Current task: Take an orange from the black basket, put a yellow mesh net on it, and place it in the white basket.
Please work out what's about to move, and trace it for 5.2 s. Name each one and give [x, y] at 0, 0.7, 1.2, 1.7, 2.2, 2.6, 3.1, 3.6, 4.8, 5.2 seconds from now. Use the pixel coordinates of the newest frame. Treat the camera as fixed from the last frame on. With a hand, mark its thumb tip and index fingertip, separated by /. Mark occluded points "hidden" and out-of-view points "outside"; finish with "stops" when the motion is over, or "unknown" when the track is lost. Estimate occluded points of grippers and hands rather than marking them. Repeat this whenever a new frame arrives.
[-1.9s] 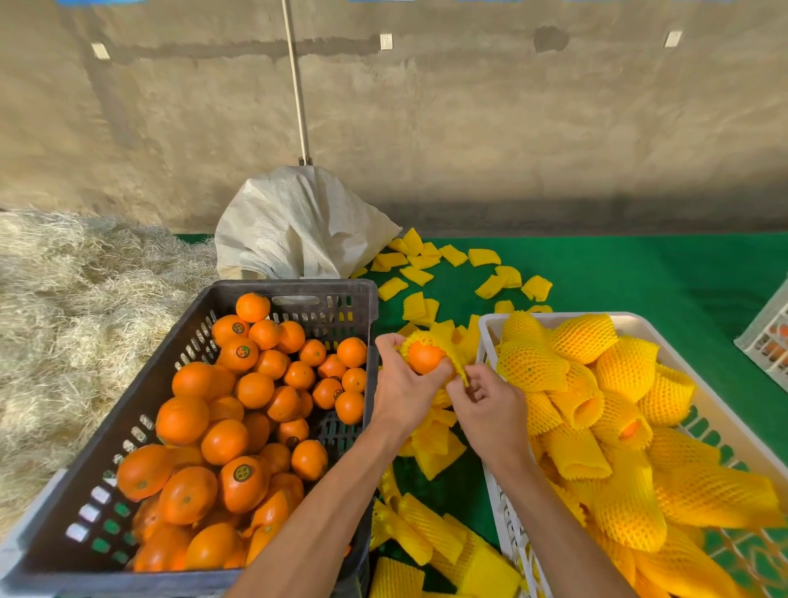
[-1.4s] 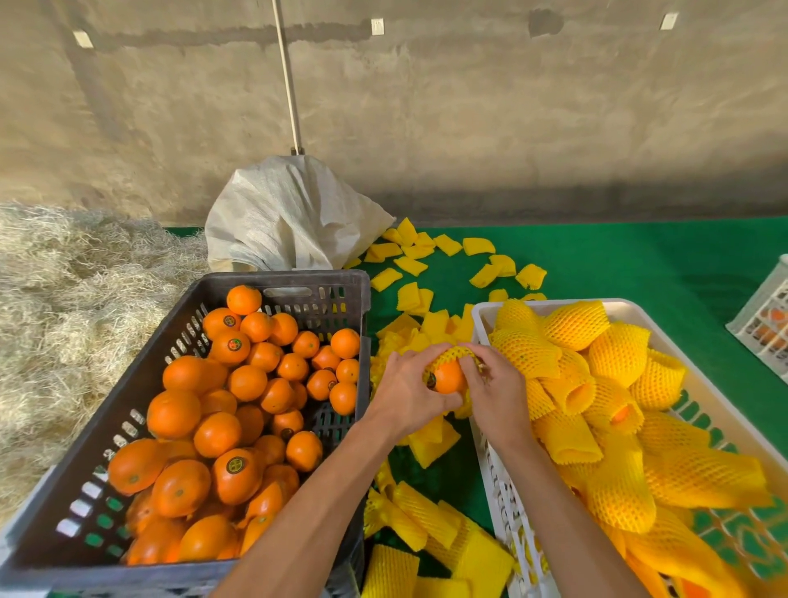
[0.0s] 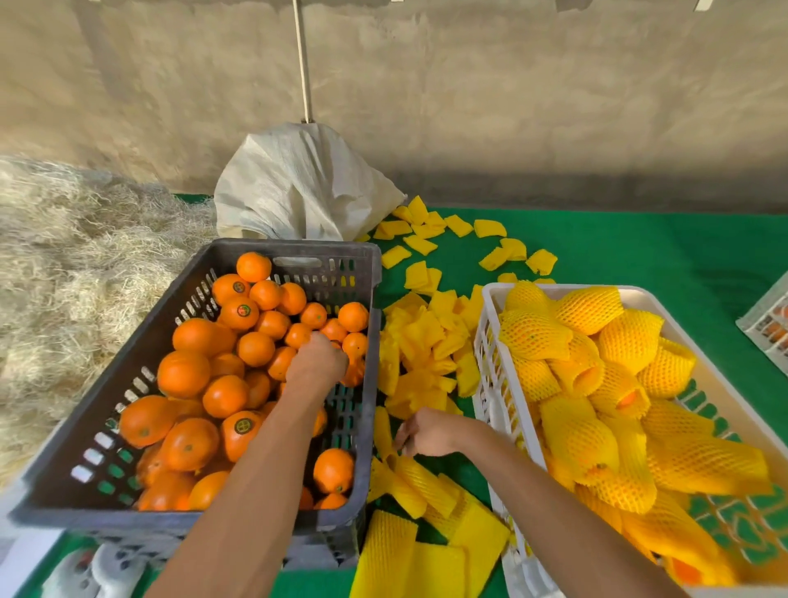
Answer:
orange: hidden hidden [343, 309] [431, 313] [437, 323] [432, 333] [426, 329] [442, 334] [554, 392] [538, 378]
yellow mesh net: [425, 483] [424, 407] [432, 349] [452, 343] [439, 353] [437, 321] [421, 318] [444, 319] [567, 400] [554, 388]
left hand: [331, 351]/[321, 352] [339, 415]/[314, 389] [360, 295]/[342, 323] [418, 285]/[415, 299] [434, 293]/[434, 310] [448, 327]/[426, 352] [438, 327]/[440, 323] [467, 340]/[454, 318] [479, 386]/[484, 383] [351, 311]/[348, 297]
right hand: [406, 452]/[402, 451] [426, 361]/[442, 397] [433, 364]/[446, 329] [444, 350]/[452, 342] [445, 343]/[449, 319] [452, 334]/[448, 308] [467, 327]/[471, 311] [462, 329]/[455, 323] [452, 292]/[445, 296] [429, 396]/[423, 388]

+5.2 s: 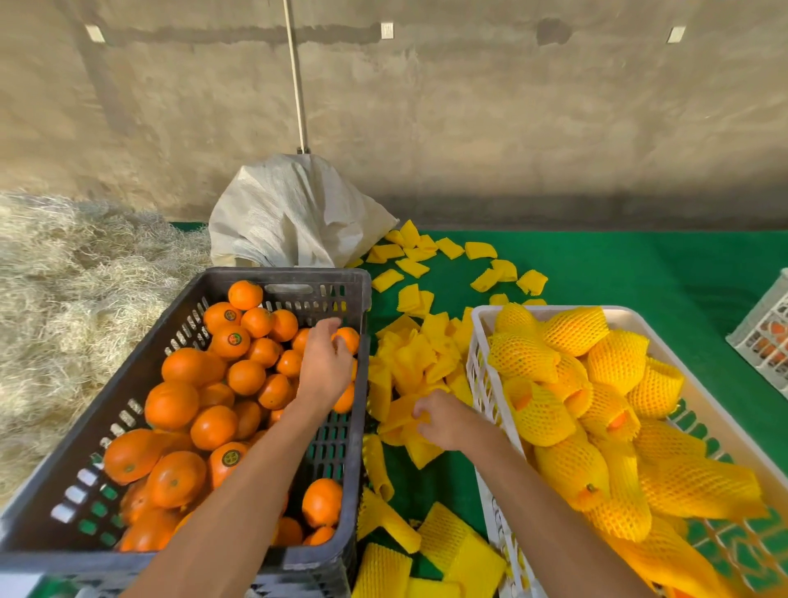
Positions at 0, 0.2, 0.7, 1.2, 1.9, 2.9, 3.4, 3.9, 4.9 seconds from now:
orange: [323, 502] [323, 502] [335, 413] [415, 333] [422, 343] [449, 381] [447, 389] [424, 366] [432, 348]
yellow mesh net: hidden hidden [434, 400] [449, 352] [448, 364] [456, 404] [457, 356] [442, 345] [440, 373]
left hand: [340, 337]/[338, 323] [342, 442]/[332, 446] [339, 405]/[325, 398] [438, 347]/[403, 311] [430, 337]/[424, 336] [453, 368]/[455, 374] [461, 384]/[452, 383] [444, 347]/[435, 361] [457, 361]/[404, 327]
right hand: [420, 421]/[414, 412] [427, 444]/[425, 442] [429, 400]/[433, 400] [450, 343]/[456, 342] [441, 364]/[435, 355] [455, 369]/[450, 379] [461, 351]/[458, 355] [456, 351]/[456, 338] [460, 361]/[458, 337]

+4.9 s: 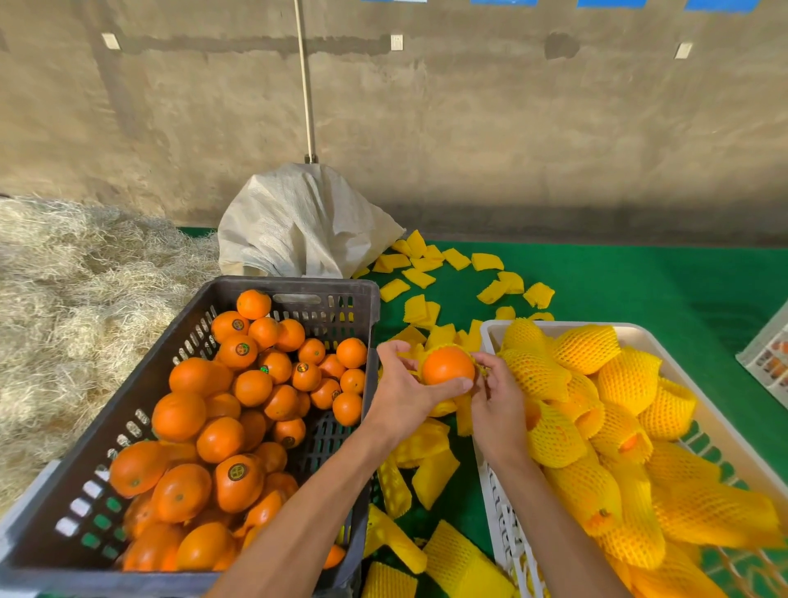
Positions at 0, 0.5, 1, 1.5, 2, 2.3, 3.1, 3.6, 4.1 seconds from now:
orange: [447, 369] [433, 362] [439, 358] [440, 370] [439, 366] [428, 360] [451, 376] [437, 367] [573, 391]
yellow mesh net: [451, 390] [431, 382] [460, 358] [442, 352] [450, 353] [436, 350] [450, 365] [437, 362] [553, 379]
left hand: [468, 379]/[415, 342] [458, 359]/[432, 339] [460, 362]/[435, 334] [463, 389]/[446, 340] [463, 375]/[432, 341] [448, 360]/[414, 338] [470, 377]/[448, 348] [452, 365]/[436, 342] [507, 395]/[507, 396]
right hand: [470, 377]/[469, 353] [437, 388]/[435, 386] [468, 373]/[473, 376] [450, 382]/[456, 348] [477, 365]/[473, 347] [455, 373]/[455, 354] [479, 367]/[472, 348] [465, 367]/[459, 347] [457, 302]/[455, 277]

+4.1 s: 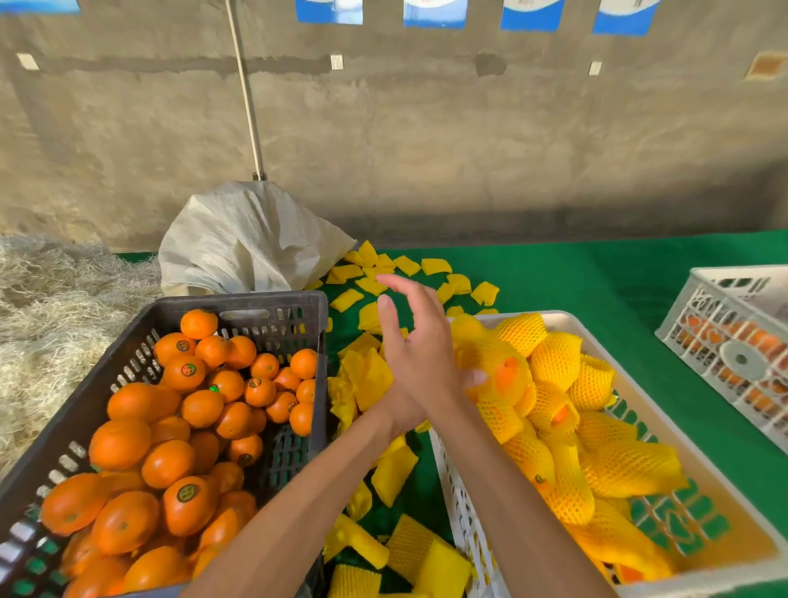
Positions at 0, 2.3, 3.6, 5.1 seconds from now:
yellow mesh net: [492, 366] [666, 532] stops
orange: hidden [296, 458] [345, 370] [351, 355]
yellow mesh net: hidden [357, 445] [371, 385] [380, 371]
left hand: [447, 383]/[446, 383] [296, 446]/[285, 444] [360, 365]/[344, 344] [354, 330]/[366, 343]
right hand: [387, 300]/[386, 277] [369, 433]/[368, 429] [365, 385]/[371, 363] [375, 386]/[384, 383]

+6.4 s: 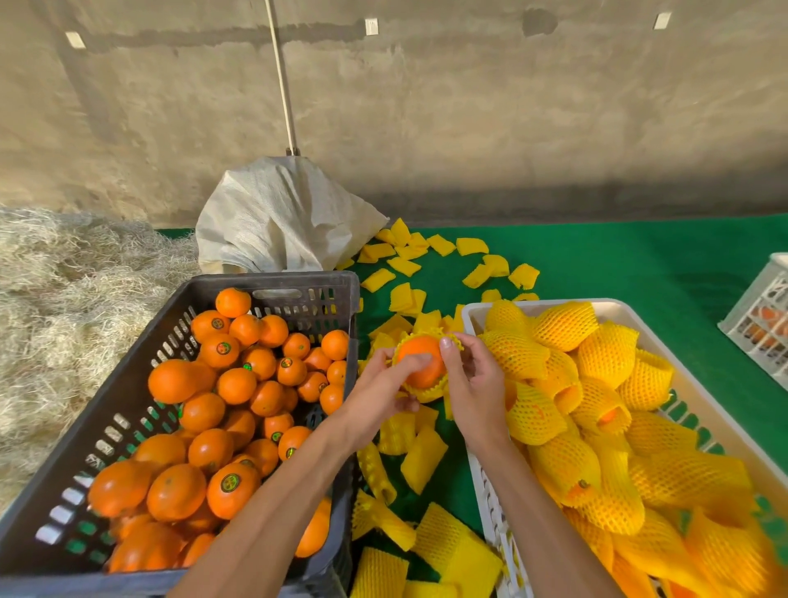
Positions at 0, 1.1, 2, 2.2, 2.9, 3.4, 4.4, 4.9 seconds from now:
orange: [421, 360] [415, 365] [412, 353] [390, 345] [395, 343] [424, 341] hidden hidden
yellow mesh net: [426, 385] [416, 351] [413, 347] [397, 338] [400, 340] [427, 339] [652, 442] [652, 442]
yellow mesh net: [424, 459] [424, 459] [424, 459] [424, 459] [424, 459] [424, 459] [410, 470] [412, 469]
left hand: [431, 353]/[415, 353] [440, 366]/[410, 336] [431, 371]/[382, 316] [407, 346]/[372, 308] [416, 344]/[376, 321] [443, 348]/[412, 309] [328, 414]/[323, 416] [317, 449]/[314, 442]
right hand: [450, 340]/[445, 331] [445, 354]/[436, 333] [442, 368]/[440, 340] [426, 359]/[422, 342] [426, 364]/[418, 383] [464, 324]/[460, 310] [407, 481]/[396, 446] [416, 467]/[412, 454]

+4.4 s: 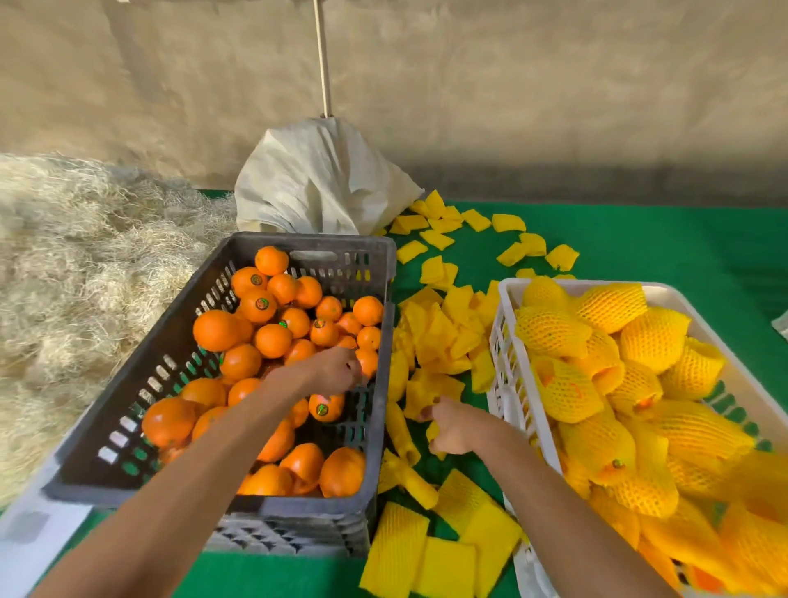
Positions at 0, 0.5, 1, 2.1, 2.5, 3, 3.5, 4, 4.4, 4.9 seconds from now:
orange: [326, 404] [336, 402] [333, 389] [463, 307] [454, 306] [454, 313] [449, 315] [465, 327] [449, 319] [461, 320]
yellow mesh net: [436, 435] [437, 433] [446, 355] [463, 346] [463, 345] [462, 343] [460, 344] [467, 350] [464, 338] [464, 339]
left hand: [359, 375]/[354, 377] [345, 408]/[341, 402] [332, 389]/[334, 359] [459, 297]/[458, 304] [450, 290]/[452, 302] [462, 305]/[457, 321] [458, 294]/[455, 307] [469, 314]/[472, 315] [469, 310]/[450, 307] [474, 316]/[440, 308]
right hand: [432, 446]/[422, 413] [441, 434]/[437, 421] [447, 355]/[454, 348] [464, 323]/[468, 308] [462, 328]/[463, 319] [481, 322]/[479, 322] [478, 313]/[468, 315] [479, 325]/[464, 327] [487, 316]/[484, 319] [487, 317]/[478, 317]

